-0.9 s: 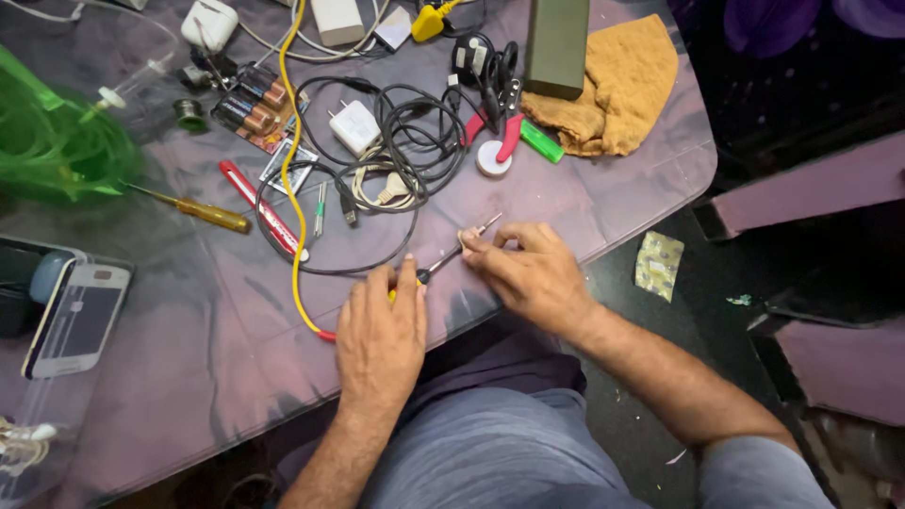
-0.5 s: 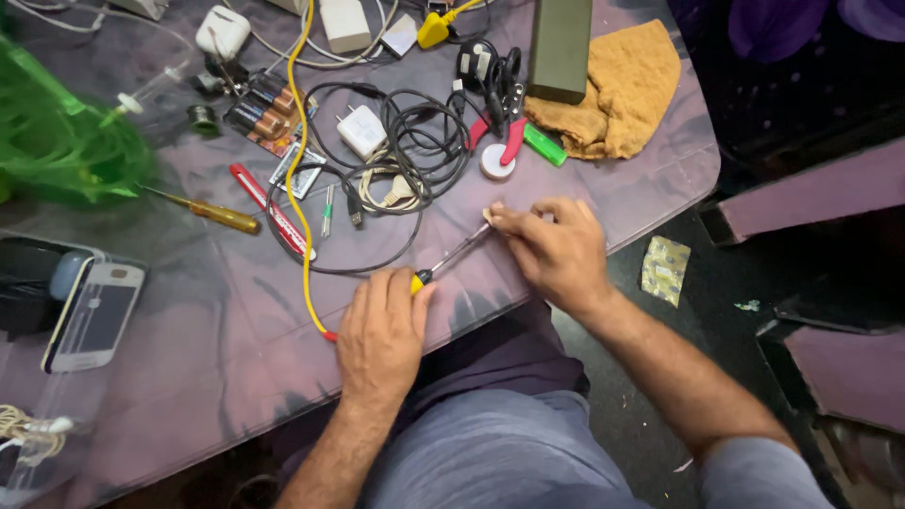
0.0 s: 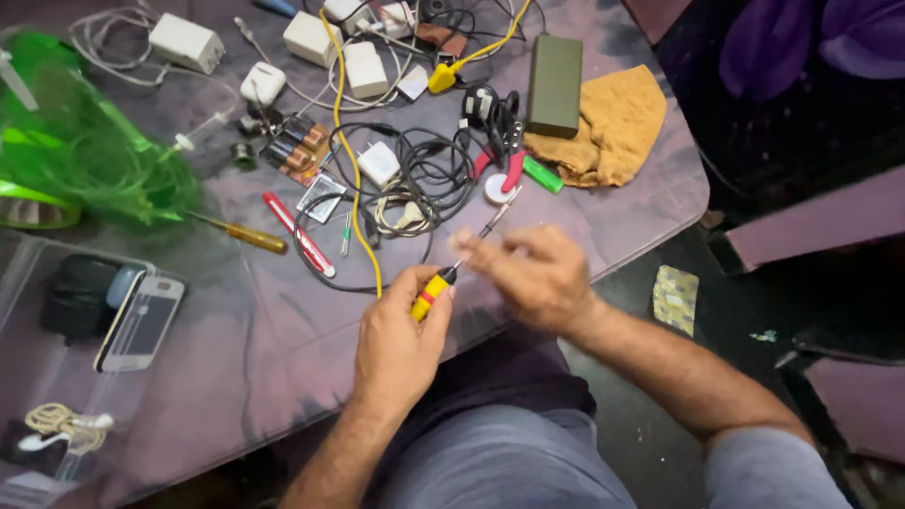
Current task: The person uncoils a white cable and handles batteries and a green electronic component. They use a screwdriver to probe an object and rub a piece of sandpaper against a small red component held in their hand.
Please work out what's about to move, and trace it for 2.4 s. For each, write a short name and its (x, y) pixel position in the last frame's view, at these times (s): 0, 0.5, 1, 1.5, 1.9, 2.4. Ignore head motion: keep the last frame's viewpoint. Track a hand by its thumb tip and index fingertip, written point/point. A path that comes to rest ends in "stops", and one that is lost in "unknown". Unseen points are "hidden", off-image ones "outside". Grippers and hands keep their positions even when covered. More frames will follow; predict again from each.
yellow-handled soldering iron: (444, 277) (431, 276) (430, 239) (415, 230) (430, 250) (425, 253)
small piece of sandpaper: (461, 242) (442, 261) (455, 222) (438, 217) (438, 213) (427, 233)
left hand: (449, 294)/(436, 277) (428, 283)/(430, 287) (446, 249)/(429, 239) (432, 237)/(407, 234) (447, 256)/(422, 254) (435, 259)/(426, 267)
right hand: (485, 278)/(461, 256) (491, 274)/(460, 253) (479, 224)/(450, 216) (474, 209)/(437, 204) (451, 219)/(441, 227) (443, 220)/(427, 229)

